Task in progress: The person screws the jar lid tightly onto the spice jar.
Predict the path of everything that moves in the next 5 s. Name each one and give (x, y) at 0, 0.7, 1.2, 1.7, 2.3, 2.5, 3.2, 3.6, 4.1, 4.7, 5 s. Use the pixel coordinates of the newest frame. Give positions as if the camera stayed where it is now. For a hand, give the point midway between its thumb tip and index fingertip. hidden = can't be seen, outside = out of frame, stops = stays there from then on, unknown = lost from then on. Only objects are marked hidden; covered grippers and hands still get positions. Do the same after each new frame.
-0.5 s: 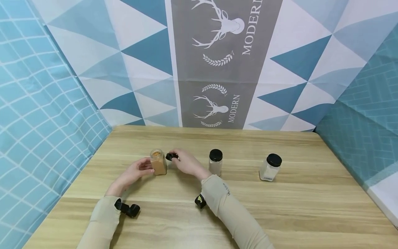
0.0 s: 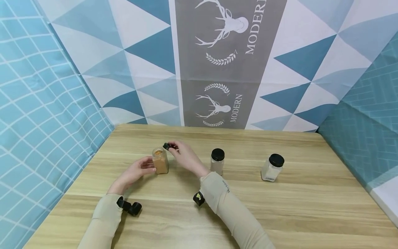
black jar lid: (169, 146) (158, 150) stops
right hand: (163, 146) (152, 149) (151, 151) (152, 152) (154, 151) (155, 150) (157, 149) (153, 150) (156, 150) (156, 148) (153, 149)

